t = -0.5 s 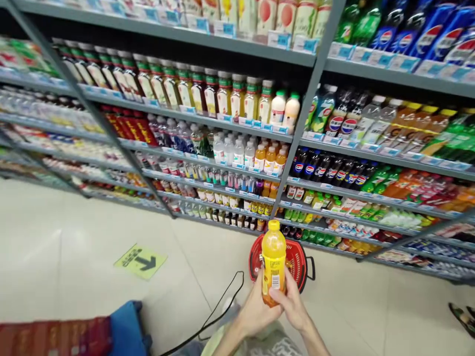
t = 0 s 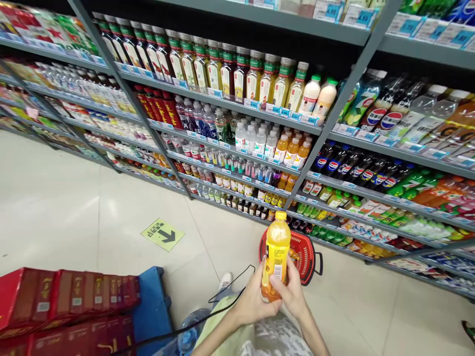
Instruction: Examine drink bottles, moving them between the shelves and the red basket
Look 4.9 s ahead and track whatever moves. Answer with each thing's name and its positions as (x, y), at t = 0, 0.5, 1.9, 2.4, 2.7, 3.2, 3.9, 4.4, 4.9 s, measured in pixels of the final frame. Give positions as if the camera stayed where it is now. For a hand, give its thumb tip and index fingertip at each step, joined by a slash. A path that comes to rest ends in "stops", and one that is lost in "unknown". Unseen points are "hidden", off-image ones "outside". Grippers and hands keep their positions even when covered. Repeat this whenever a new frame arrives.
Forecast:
orange juice bottle with yellow cap: (275, 258) (217, 229) (181, 226) (186, 223) (195, 220) (196, 221) (193, 225) (197, 227) (201, 235)
left hand: (277, 303)/(279, 262) (217, 263)/(210, 235) (184, 252)/(165, 227) (180, 251)/(166, 234) (180, 250)/(170, 239) (180, 252)/(167, 242) (184, 261)/(167, 243) (179, 263)/(178, 240) (178, 272)/(186, 252)
right hand: (270, 276)/(273, 253) (212, 243)/(227, 222) (185, 227)/(183, 224) (190, 226)/(191, 221) (199, 224)/(197, 218) (198, 225)/(198, 217) (201, 220)/(196, 211) (212, 214)/(201, 208) (220, 214)/(209, 210)

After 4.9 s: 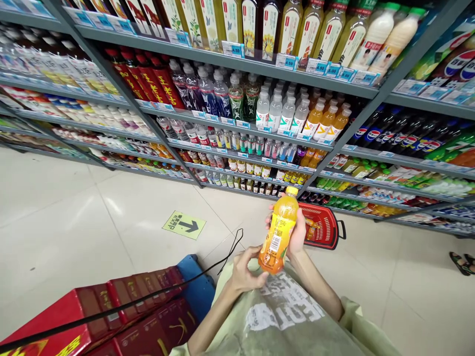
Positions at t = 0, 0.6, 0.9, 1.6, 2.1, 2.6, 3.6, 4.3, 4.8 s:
orange juice bottle with yellow cap: (279, 231) (277, 231) (277, 234) (280, 237) (281, 230) (280, 237) (328, 255) (387, 263) (384, 246)
left hand: (269, 272)/(264, 250) (268, 270)/(265, 251) (259, 271)/(263, 259) (256, 262)/(282, 274) (268, 258)/(259, 237) (270, 265)/(264, 255) (309, 266)/(304, 294) (358, 262)/(368, 270) (368, 255)/(357, 244)
right hand: (299, 207)/(278, 203) (299, 204)/(272, 207) (299, 205)/(276, 205) (303, 204)/(287, 202) (306, 207)/(294, 207) (304, 209)/(295, 204) (355, 237)/(346, 233) (413, 246)/(402, 245) (405, 230)/(397, 230)

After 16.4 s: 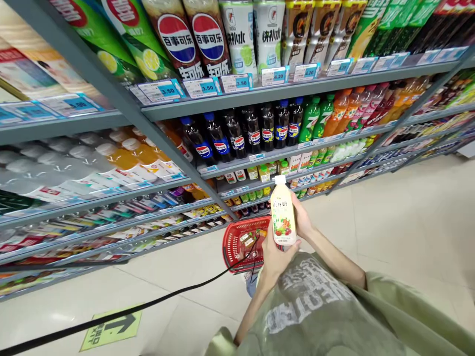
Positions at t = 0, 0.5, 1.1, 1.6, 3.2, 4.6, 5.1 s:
pale yellow milk drink bottle with white cap: (283, 212) (272, 214) (281, 218) (296, 216) (294, 224) (300, 220) (304, 220)
left hand: (295, 241)/(274, 218) (271, 238)/(258, 220) (279, 242)/(264, 223) (295, 240)/(281, 226) (278, 242)/(275, 225) (295, 245)/(281, 220) (299, 242)/(280, 218)
right hand: (291, 193)/(280, 194) (284, 198)/(277, 192) (295, 191)/(285, 191) (309, 184)/(295, 188) (312, 193)/(301, 192) (325, 192)/(315, 195) (321, 188)/(312, 187)

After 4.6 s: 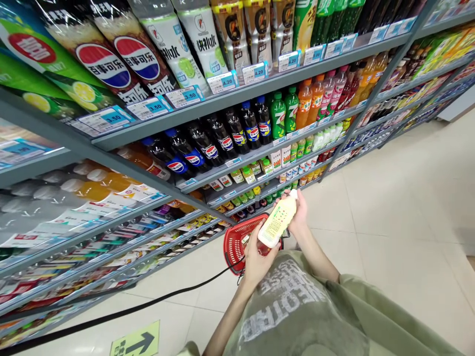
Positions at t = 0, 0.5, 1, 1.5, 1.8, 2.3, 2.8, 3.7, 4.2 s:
pale yellow milk drink bottle with white cap: (278, 220) (281, 218) (263, 229) (277, 219) (281, 216) (265, 227) (283, 221) (271, 226) (285, 214)
left hand: (277, 243)/(262, 222) (279, 241)/(262, 220) (254, 252)/(252, 230) (270, 241)/(265, 221) (284, 240)/(268, 221) (269, 253)/(255, 237) (286, 248)/(275, 255) (273, 255)/(272, 268) unknown
right hand: (297, 188)/(288, 193) (293, 185)/(284, 186) (274, 195)/(265, 194) (286, 185)/(277, 185) (292, 183)/(283, 182) (274, 193)/(266, 192) (288, 187)/(281, 186) (273, 193)/(267, 192) (292, 182)/(284, 181)

